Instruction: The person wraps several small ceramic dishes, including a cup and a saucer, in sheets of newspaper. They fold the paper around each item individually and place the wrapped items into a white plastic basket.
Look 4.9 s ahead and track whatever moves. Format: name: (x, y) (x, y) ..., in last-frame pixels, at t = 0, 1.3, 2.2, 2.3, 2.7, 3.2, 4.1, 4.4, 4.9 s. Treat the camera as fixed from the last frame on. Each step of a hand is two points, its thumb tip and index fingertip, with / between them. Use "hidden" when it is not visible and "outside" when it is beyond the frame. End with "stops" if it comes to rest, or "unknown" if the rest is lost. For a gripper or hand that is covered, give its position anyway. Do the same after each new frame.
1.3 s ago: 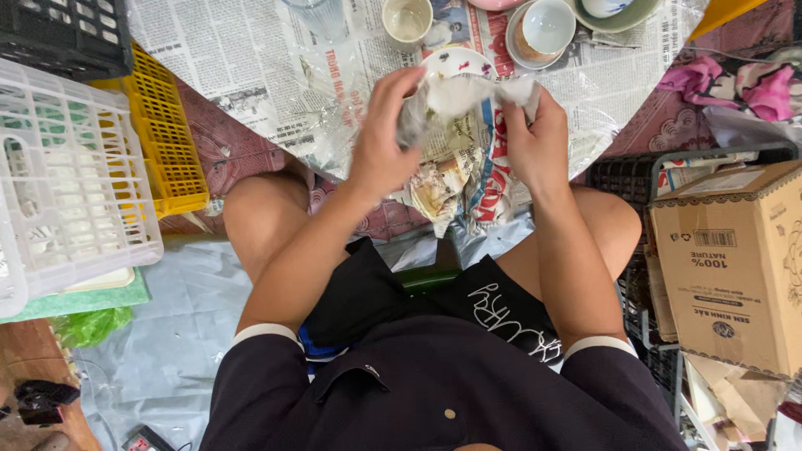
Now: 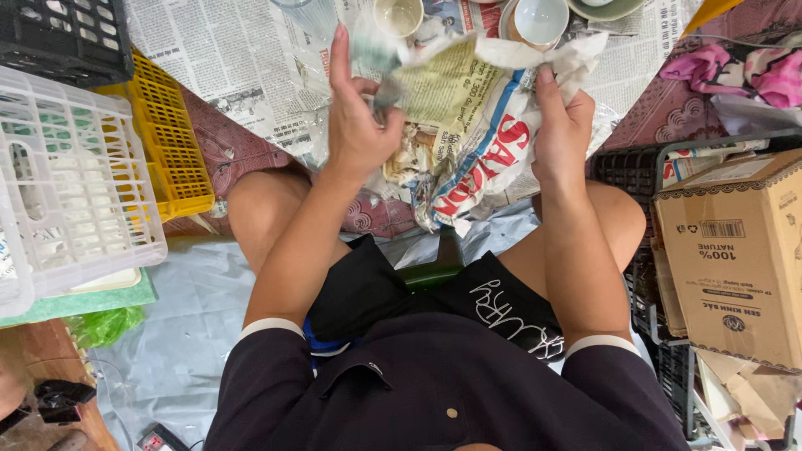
crumpled newspaper sheet: (470, 119) (439, 78) (488, 95) (493, 89) (462, 65) (462, 83) (463, 102) (455, 103) (440, 97)
left hand: (394, 95)/(356, 33) (388, 86)/(384, 89) (406, 147)/(386, 137) (400, 129)/(384, 120) (394, 107)/(382, 92) (365, 78)/(360, 54) (347, 75)/(373, 80) (365, 78)/(359, 102) (335, 77)/(346, 81)
right hand: (549, 75)/(532, 72) (528, 86)/(524, 79) (613, 65)/(601, 58) (610, 65)/(598, 66) (524, 98)/(561, 49) (555, 73)/(555, 57) (542, 99)/(536, 106) (540, 104)/(534, 97) (559, 81)/(533, 66)

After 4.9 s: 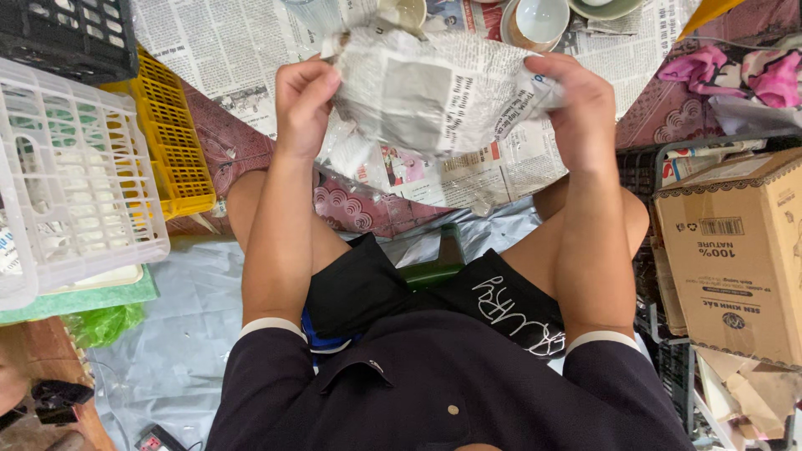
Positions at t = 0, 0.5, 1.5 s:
left hand: (335, 73)/(346, 77) (341, 68)/(347, 75) (370, 90)/(367, 72)
right hand: (557, 78)/(531, 63) (518, 102)/(610, 38) (511, 87)/(526, 64)

